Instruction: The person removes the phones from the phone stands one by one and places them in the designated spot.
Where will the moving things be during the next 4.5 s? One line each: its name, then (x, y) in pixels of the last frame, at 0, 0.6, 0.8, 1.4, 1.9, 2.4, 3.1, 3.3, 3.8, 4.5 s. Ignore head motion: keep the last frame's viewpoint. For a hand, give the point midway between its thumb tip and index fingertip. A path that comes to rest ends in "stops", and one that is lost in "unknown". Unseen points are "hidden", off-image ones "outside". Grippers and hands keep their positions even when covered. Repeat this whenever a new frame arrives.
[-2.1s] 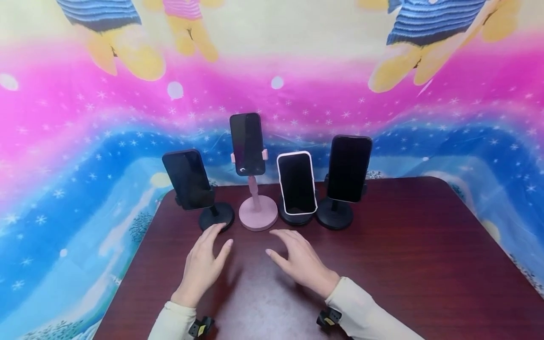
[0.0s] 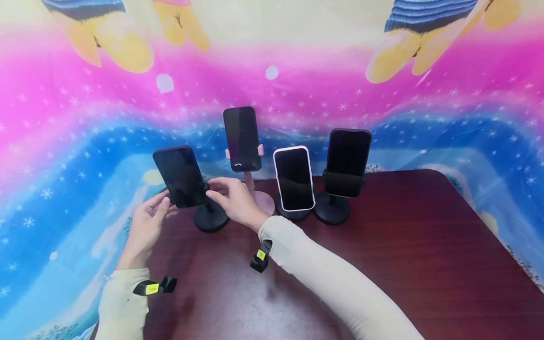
black smartphone: (180, 177) (180, 177) (180, 177) (182, 179) (182, 179) (188, 184) (203, 193) (210, 196) (232, 203) (264, 212)
black phone stand with round base: (209, 210) (209, 210) (209, 210) (209, 214) (211, 219) (216, 228) (228, 240) (233, 244) (250, 253) (272, 261)
left hand: (172, 193) (173, 193) (174, 194) (172, 195) (172, 198) (176, 205) (188, 217) (195, 220) (218, 226) (250, 234)
right hand: (208, 188) (207, 189) (206, 188) (208, 190) (210, 192) (216, 200) (233, 212) (240, 217) (261, 224) (292, 231)

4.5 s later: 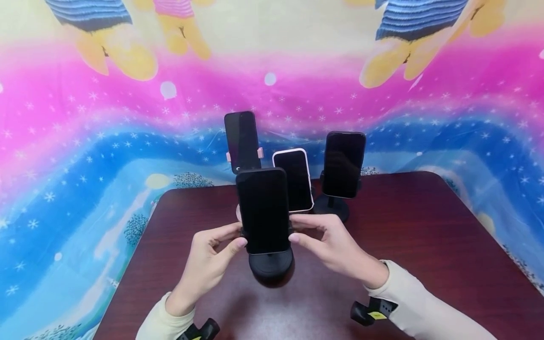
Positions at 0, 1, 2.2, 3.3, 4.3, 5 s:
black smartphone: (264, 211) (303, 220) (305, 228) stops
black phone stand with round base: (271, 259) (293, 266) (296, 267) stops
left hand: (250, 233) (284, 243) (289, 247) (290, 248) (292, 246) (291, 251)
right hand: (290, 229) (325, 239) (326, 241) (320, 224) (303, 214) (305, 213)

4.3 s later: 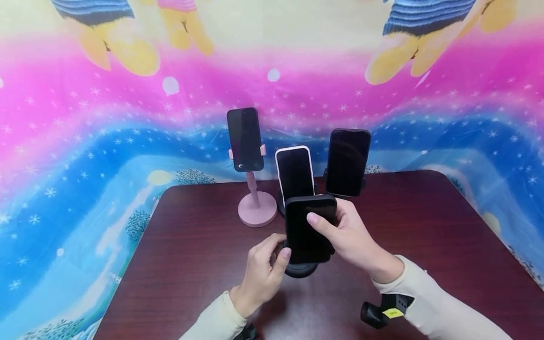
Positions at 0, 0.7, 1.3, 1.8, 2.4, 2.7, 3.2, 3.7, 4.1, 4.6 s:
black smartphone: (310, 230) (311, 230) (310, 229) (310, 227) (309, 226) (310, 224) (309, 221) (310, 221) (310, 220) (313, 218)
right hand: (307, 213) (308, 212) (308, 210) (307, 207) (307, 205) (307, 203) (306, 199) (307, 197) (308, 196) (310, 193)

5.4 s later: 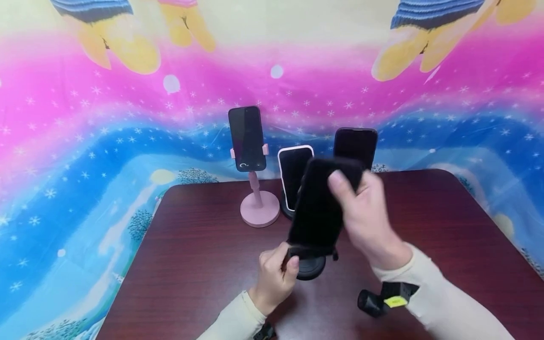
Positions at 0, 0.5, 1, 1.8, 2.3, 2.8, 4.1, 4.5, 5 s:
black smartphone: (324, 204) (361, 174) (378, 184) (393, 195) (392, 200) (392, 204) (393, 219) (399, 222) (409, 229)
black phone stand with round base: (309, 260) (308, 253) (309, 253) (308, 252) (308, 251) (308, 251) (280, 248) (269, 244) (248, 233)
left hand: (297, 258) (305, 257) (307, 250) (309, 248) (299, 248) (295, 244) (260, 232) (243, 224) (217, 210)
right hand: (331, 167) (370, 137) (389, 150) (405, 165) (403, 171) (404, 175) (402, 194) (408, 197) (419, 205)

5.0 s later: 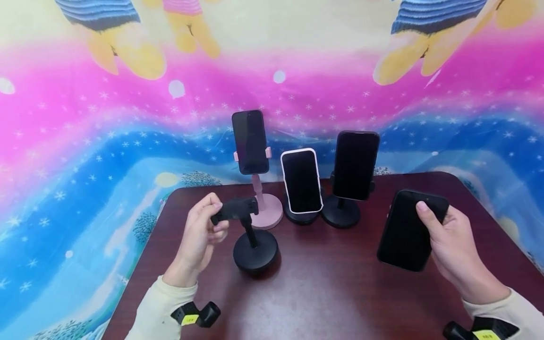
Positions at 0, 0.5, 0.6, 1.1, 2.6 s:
black smartphone: (411, 230) (418, 237) (421, 239) (421, 252) (441, 265)
black phone stand with round base: (251, 234) (233, 223) (230, 221) (216, 212) (212, 203)
left hand: (221, 211) (203, 197) (201, 195) (187, 185) (188, 180)
right hand: (421, 207) (424, 215) (425, 217) (421, 228) (438, 241)

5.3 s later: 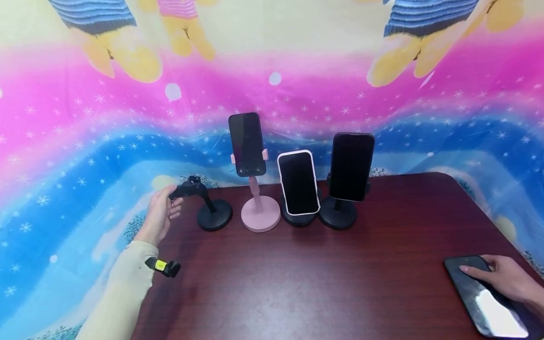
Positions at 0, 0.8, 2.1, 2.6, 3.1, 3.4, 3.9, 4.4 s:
black smartphone: (486, 297) (485, 297) (473, 293) stops
left hand: (181, 187) (180, 188) (194, 206) (207, 207) (216, 206) (222, 206) (228, 203) (232, 196)
right hand: (474, 271) (476, 269) (433, 244) (380, 244) (349, 243) (326, 242) (295, 234) (271, 222)

